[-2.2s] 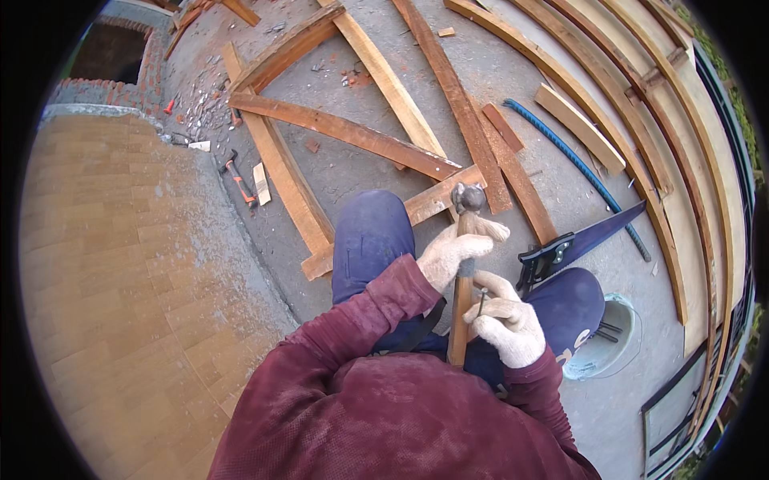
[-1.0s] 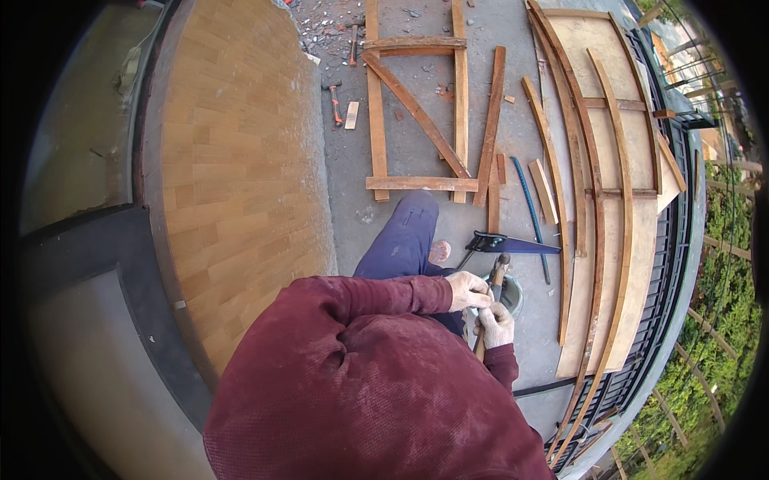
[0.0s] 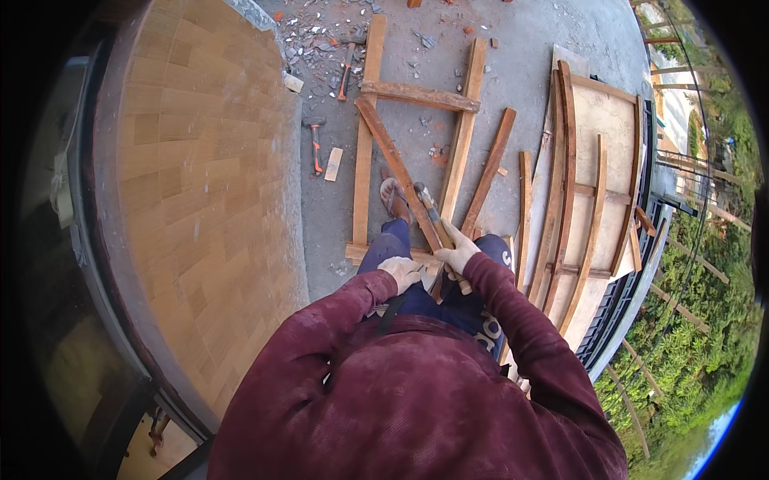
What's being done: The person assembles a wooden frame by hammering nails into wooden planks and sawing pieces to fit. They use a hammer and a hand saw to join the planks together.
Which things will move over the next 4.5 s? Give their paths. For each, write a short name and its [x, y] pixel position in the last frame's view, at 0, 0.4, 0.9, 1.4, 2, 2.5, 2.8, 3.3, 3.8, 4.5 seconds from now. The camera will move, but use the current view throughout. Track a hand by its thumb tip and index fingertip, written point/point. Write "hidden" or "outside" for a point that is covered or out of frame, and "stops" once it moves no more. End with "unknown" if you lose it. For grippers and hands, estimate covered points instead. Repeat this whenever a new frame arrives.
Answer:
ball-peen hammer with taped wooden handle: [434, 216] [346, 152] [369, 127] [377, 126] [390, 106] [426, 117] [436, 126] [400, 104] [392, 101] [397, 85]
left hand: [421, 276]/[414, 274] [432, 248]/[430, 253] [393, 198]/[396, 195] [340, 193]/[342, 197] [339, 186]/[339, 187] [359, 92]/[358, 89] [362, 91]/[360, 88] [366, 93]/[364, 91] [369, 94]/[366, 91] [386, 118]/[354, 114]
right hand: [438, 255]/[445, 220] [364, 166]/[354, 160] [384, 138]/[376, 129] [397, 137]/[388, 124] [405, 130]/[398, 110] [427, 140]/[425, 132] [431, 140]/[430, 134] [401, 114]/[403, 104] [393, 111]/[395, 101] [392, 97]/[393, 87]

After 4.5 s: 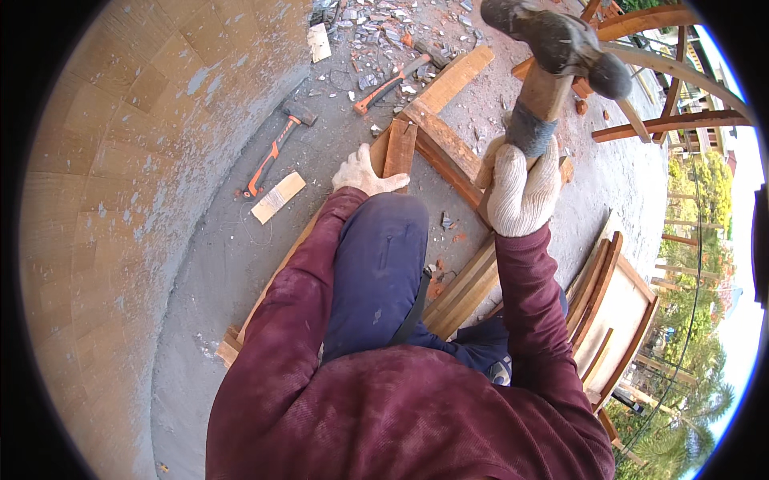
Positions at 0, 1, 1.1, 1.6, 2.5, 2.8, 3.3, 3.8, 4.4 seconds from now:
ball-peen hammer with taped wooden handle: [529, 130] [481, 140] [529, 94] [503, 130] [584, 142] [509, 139] [469, 165] [469, 164] [488, 167]
right hand: [503, 145]/[508, 129] [474, 178]/[478, 177] [488, 121]/[494, 114] [484, 164]/[486, 162] [499, 120]/[496, 125] [487, 176]/[486, 169] [455, 195]/[455, 194] [458, 172]/[458, 173] [470, 168]/[473, 161]

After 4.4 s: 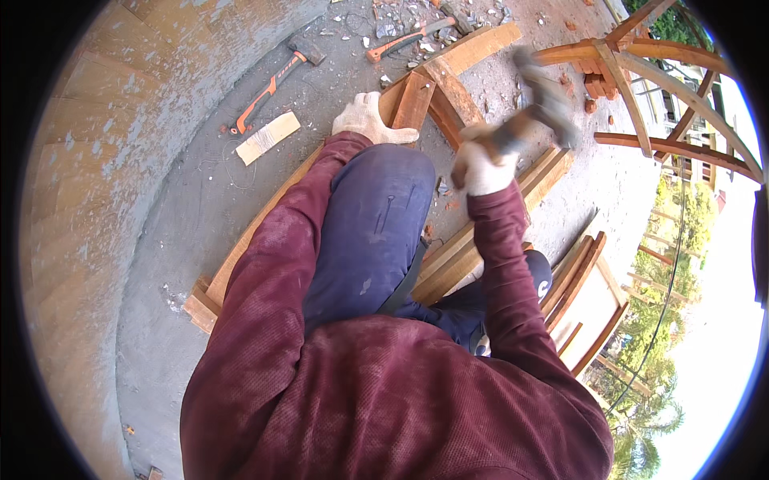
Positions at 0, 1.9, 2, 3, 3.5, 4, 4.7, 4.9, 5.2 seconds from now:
ball-peen hammer with taped wooden handle: [505, 138] hidden hidden hidden [542, 66] [445, 120] [462, 133] [471, 202] [432, 241]
left hand: [410, 135]/[373, 94] [383, 104]/[375, 98] [386, 101]/[379, 95] [381, 95]/[367, 82] [383, 102]/[361, 82] [397, 108]/[375, 84] [383, 103]/[363, 80] [382, 101]/[364, 80] [348, 124]/[341, 94]
right hand: [486, 135]/[490, 129] [732, 131]/[721, 99] [704, 131]/[694, 102] unknown

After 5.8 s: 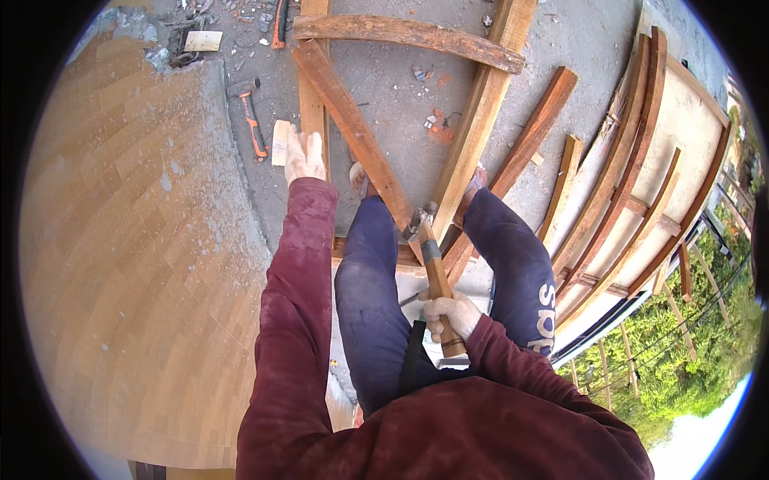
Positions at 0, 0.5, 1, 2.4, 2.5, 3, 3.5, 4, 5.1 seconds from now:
ball-peen hammer with taped wooden handle: [430, 251] [593, 281] [482, 357] hidden hidden hidden [417, 370] [411, 314] [457, 373]
wooden frame with diagonal brace: [367, 150] [367, 150] [367, 150] [367, 150] [367, 150] [377, 149] [401, 202] [404, 223] hidden
left hand: [315, 139]/[292, 132] [268, 313]/[266, 296] [174, 340]/[167, 327] [308, 311]/[309, 293] [327, 295]/[333, 282] [351, 247]/[361, 238] [341, 280]/[350, 265] [343, 302]/[347, 279] unknown
right hand: [428, 308]/[422, 297] [545, 325]/[550, 316] [459, 360]/[461, 365] [407, 377]/[397, 373] [403, 377]/[392, 374] [386, 330]/[389, 326] [410, 387]/[413, 380] [414, 339]/[418, 336] [434, 388]/[437, 384]

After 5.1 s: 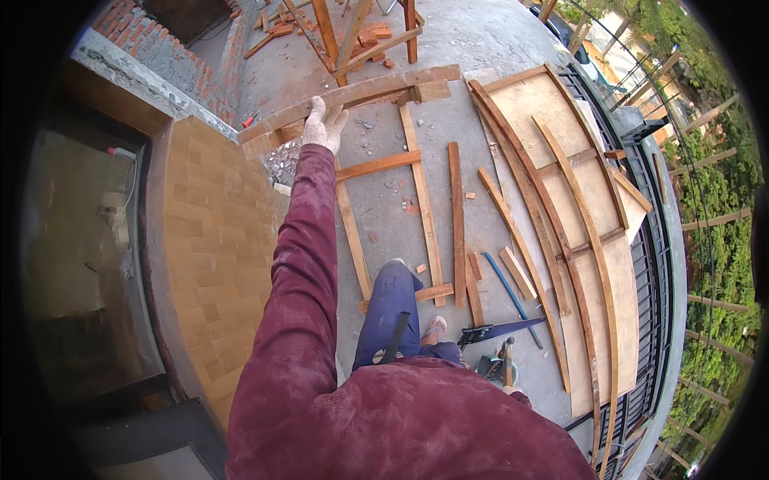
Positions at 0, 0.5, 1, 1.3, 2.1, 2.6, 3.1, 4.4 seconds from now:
ball-peen hammer with taped wooden handle: [508, 364] [472, 272] [468, 254] [447, 278] [467, 285] [465, 296] [502, 359] [462, 385]
wooden frame with diagonal brace: [361, 94] [347, 35] [358, 40] [338, 25] [336, 45] stops
left hand: [313, 95]/[321, 99] outside outside outside [328, 86]/[330, 98] [338, 231]/[335, 230] [337, 339]/[329, 338] [388, 380]/[381, 367]
right hand: [494, 390]/[498, 393] [465, 309]/[465, 311] [444, 294]/[447, 297] [441, 313]/[444, 319] [458, 322]/[462, 329] [480, 333]/[482, 336] [493, 372]/[493, 373] [473, 412]/[476, 403]

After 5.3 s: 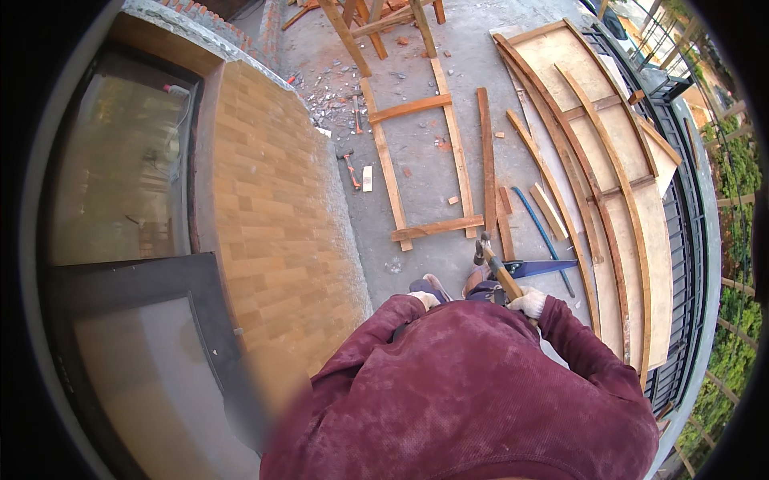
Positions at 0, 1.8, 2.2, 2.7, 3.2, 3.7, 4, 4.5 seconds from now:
ball-peen hammer with taped wooden handle: [495, 264] [527, 223] [520, 215] stops
long reddish-brown wooden plank: [488, 162] [488, 162] [488, 162] [503, 174] [506, 173] [457, 160] [438, 170] [448, 181]
left hand: [438, 316]/[439, 310] [463, 265]/[464, 260] [459, 245]/[459, 237] [446, 262]/[453, 253] [448, 186]/[449, 188] [456, 163]/[461, 164] [438, 172]/[442, 171] [433, 167]/[437, 166]
right hand: [506, 305]/[505, 302] [528, 249]/[538, 239] [482, 226]/[501, 207] [496, 227]/[506, 206] [499, 224]/[500, 211] [498, 232]/[500, 210] [488, 232]/[484, 212] [489, 226]/[493, 208]

